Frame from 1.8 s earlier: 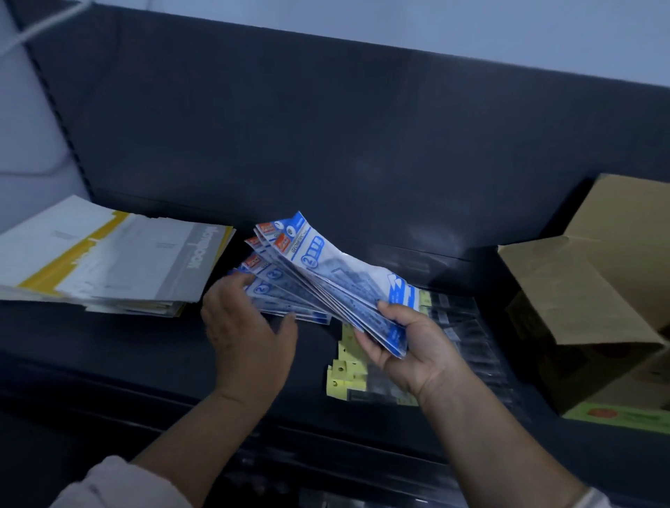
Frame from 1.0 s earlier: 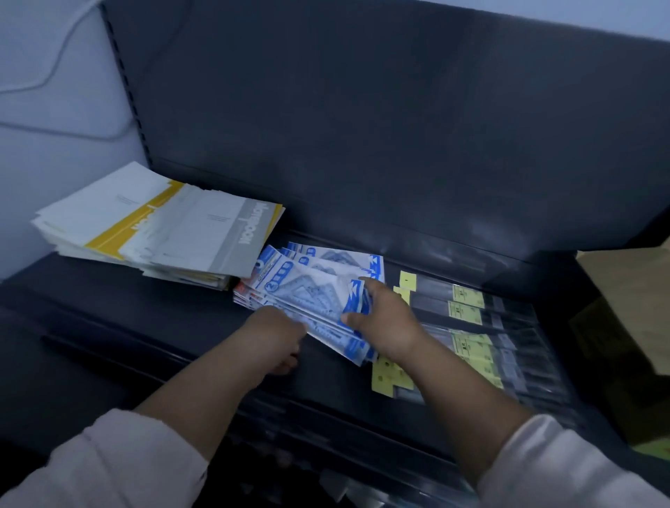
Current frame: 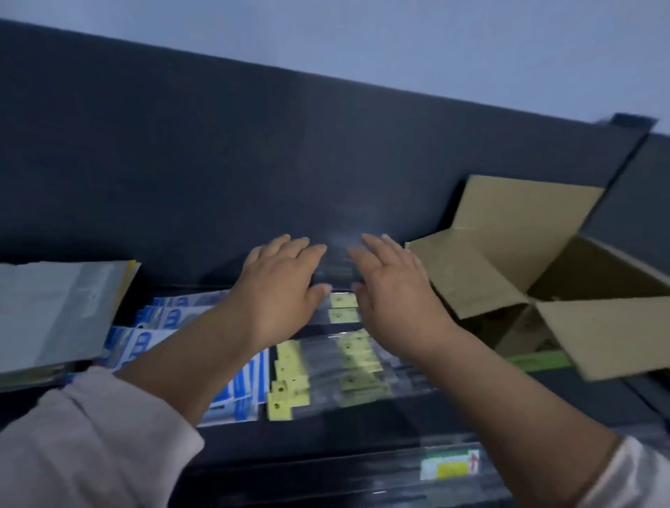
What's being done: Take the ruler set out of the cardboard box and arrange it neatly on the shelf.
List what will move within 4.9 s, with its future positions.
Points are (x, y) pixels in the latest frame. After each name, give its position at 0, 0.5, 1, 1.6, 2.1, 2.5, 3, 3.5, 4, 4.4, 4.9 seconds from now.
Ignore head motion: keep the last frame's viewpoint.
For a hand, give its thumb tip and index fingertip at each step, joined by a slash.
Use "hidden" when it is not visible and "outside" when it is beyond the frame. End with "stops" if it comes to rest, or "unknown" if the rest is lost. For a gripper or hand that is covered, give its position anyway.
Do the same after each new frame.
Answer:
open cardboard box: (544, 288) (583, 294) (577, 294) (577, 314) (547, 306) (535, 304) (500, 293) (505, 276) stops
bunch of blue and white ruler set packets: hidden hidden (566, 315) (524, 316) (504, 317) (539, 286) (575, 234) (468, 225) (361, 305) (325, 336) (321, 334)
left hand: (331, 279)/(324, 235) (522, 251)/(486, 234) (494, 280)/(480, 270) (517, 283)/(515, 265) (512, 276)/(503, 252) (516, 277)/(502, 254) (507, 265)/(495, 247) (493, 224)/(503, 198) (304, 314)/(322, 298) (291, 329)/(302, 314) (317, 343)/(319, 322)
right hand: (354, 278)/(347, 239) (590, 304)/(551, 273) (598, 336)/(582, 332) (547, 304)/(527, 278) (528, 328)/(497, 293) (542, 288)/(555, 282) (586, 239)/(579, 231) (483, 210)/(461, 200) (399, 248)/(362, 291) (342, 355)/(321, 345) (335, 338)/(330, 332)

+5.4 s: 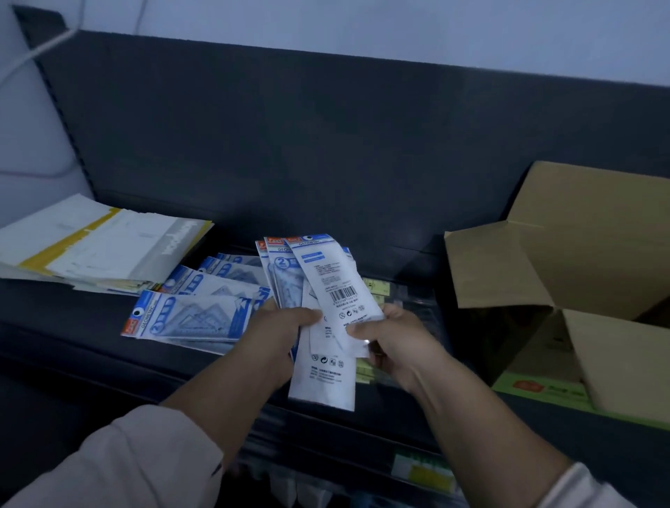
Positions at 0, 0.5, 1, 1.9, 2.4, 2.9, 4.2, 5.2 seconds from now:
bunch of blue and white ruler set packets: (330, 314) (333, 291) (320, 277) (252, 283) (257, 294) (241, 286) (227, 273) (230, 272)
small bunch of blue ruler set packets: (281, 274) (264, 264) (197, 303) (144, 314) stops
left hand: (323, 316)/(313, 297) (278, 278)/(288, 281) (209, 306)/(204, 306) (233, 294)/(237, 298) (208, 302)/(213, 313) (229, 290)/(238, 286) (218, 280)/(221, 263) (231, 272)/(242, 266)
right hand: (343, 332)/(354, 316) (332, 306)/(334, 293) (318, 290)/(322, 280) (257, 299)/(257, 282) (260, 301)/(266, 288) (247, 297)/(251, 284) (253, 262)/(236, 248) (245, 270)/(264, 254)

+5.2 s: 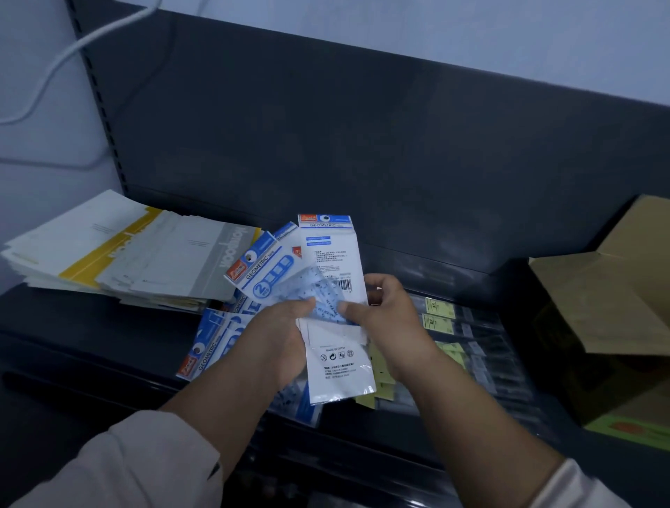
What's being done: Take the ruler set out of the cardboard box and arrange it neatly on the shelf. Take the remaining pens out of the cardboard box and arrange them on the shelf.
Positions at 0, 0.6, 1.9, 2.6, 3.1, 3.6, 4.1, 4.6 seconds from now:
bunch of blue and white ruler set packets: (319, 299) (336, 302) (326, 306) (322, 308) (301, 300) (275, 357) (257, 367) (244, 313)
left hand: (322, 299)/(331, 292) (312, 304)/(320, 301) (311, 296)/(321, 295) (283, 289)/(299, 292) (234, 278)/(270, 307) (262, 386)/(244, 361) (333, 336)/(323, 298) (593, 306)/(575, 265)
right hand: (338, 298)/(355, 280) (373, 280)/(367, 282) (342, 308)/(349, 292) (348, 330)/(345, 311) (301, 323)/(294, 295) (270, 381)/(269, 321) (341, 333)/(341, 296) outside

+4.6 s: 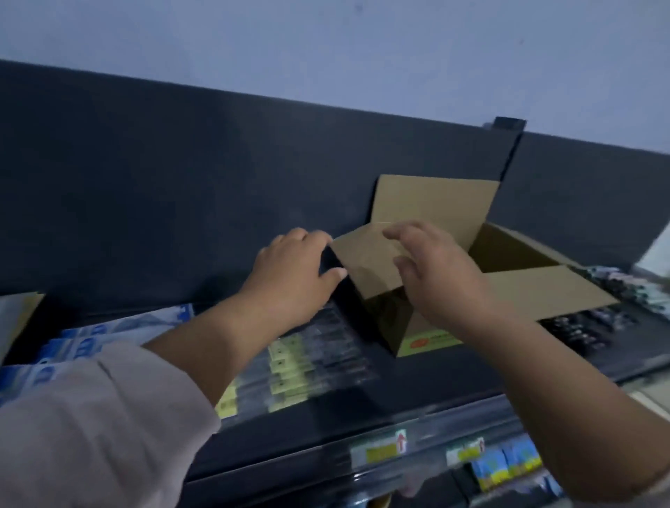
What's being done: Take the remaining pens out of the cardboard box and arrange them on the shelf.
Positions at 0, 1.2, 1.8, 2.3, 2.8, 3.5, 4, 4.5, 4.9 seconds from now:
open cardboard box: (461, 272) (485, 287) (461, 292) (463, 294) (452, 295) (427, 289) (366, 266) stops
bunch of pastel pens: hidden (542, 276) (483, 285) (455, 313) (449, 287) (515, 227) (643, 272) outside outside
pastel green pen: hidden (548, 266) (486, 273) (442, 308) (443, 295) (490, 223) (626, 264) outside outside
black click pen: hidden (552, 276) (552, 276) (542, 267) (532, 259) (650, 197) outside outside outside
left hand: (345, 264)/(333, 237) (416, 267)/(393, 223) (415, 271)/(400, 230) (446, 263)/(402, 227) (415, 267)/(394, 221) (431, 241)/(413, 176) (615, 266)/(599, 242) outside outside
right hand: (400, 254)/(385, 228) (497, 320)/(496, 319) (484, 302)/(481, 282) (463, 327)/(438, 301) (464, 299)/(450, 286) (520, 246)/(516, 235) (632, 288)/(620, 274) outside outside

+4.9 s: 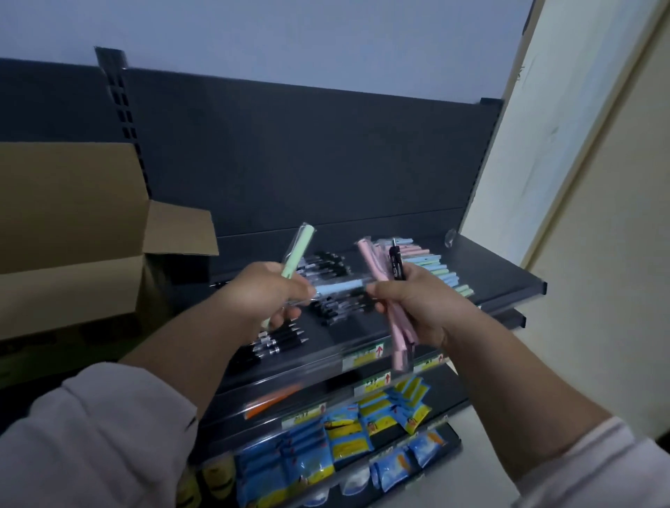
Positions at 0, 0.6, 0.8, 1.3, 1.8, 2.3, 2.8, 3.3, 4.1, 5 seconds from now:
bunch of pastel pens: (387, 299) (391, 266) (407, 245) (427, 234) (434, 228) (410, 245) (403, 247) stops
pastel green pen: (293, 262) (345, 230) (358, 239) (415, 237) (435, 242) (420, 254) stops
black click pen: (399, 278) (412, 192) (453, 186) (502, 177) (509, 169) (474, 188) (466, 194) (451, 210) (483, 172) (411, 213)
left hand: (312, 293)/(306, 288) (370, 236)/(359, 247) (360, 234)/(367, 240) (426, 234)/(423, 230) (429, 217)/(398, 214) (395, 240)/(389, 234) (394, 240)/(387, 232) (399, 231)/(392, 225) (392, 230)/(393, 230) (315, 256)/(301, 246)
right hand: (364, 291)/(372, 279) (377, 270)/(373, 259) (395, 241)/(392, 241) (416, 228)/(408, 231) (433, 237)/(425, 231) (412, 238)/(404, 230) (413, 231)/(409, 227) (422, 239)/(423, 239) (432, 205)/(435, 206) (345, 250)/(348, 248)

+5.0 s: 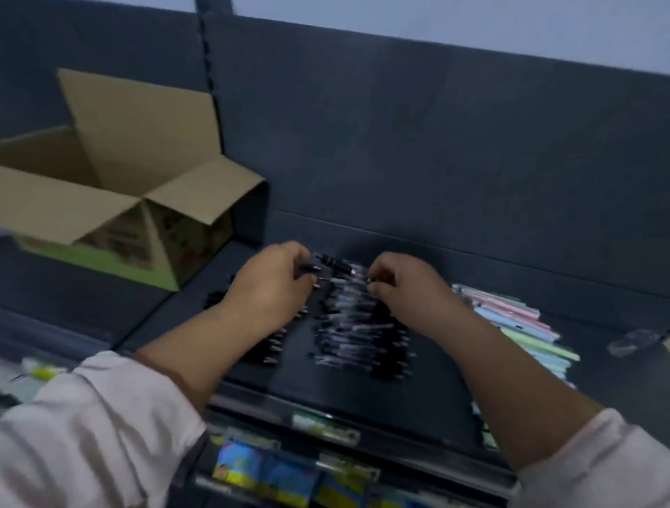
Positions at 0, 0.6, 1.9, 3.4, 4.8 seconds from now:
open cardboard box: (120, 194) (120, 194) (123, 185) (93, 191) (108, 196)
black click pen: (343, 268) (237, 315) hidden hidden hidden
bunch of black and clear pens: hidden hidden hidden (45, 214) (29, 162)
left hand: (313, 271)/(308, 252) (101, 330)/(114, 295) outside/(14, 178) outside outside
right hand: (367, 282)/(370, 282) (229, 319)/(239, 309) (48, 220)/(49, 210) (42, 221)/(36, 203) (25, 172)/(15, 169)

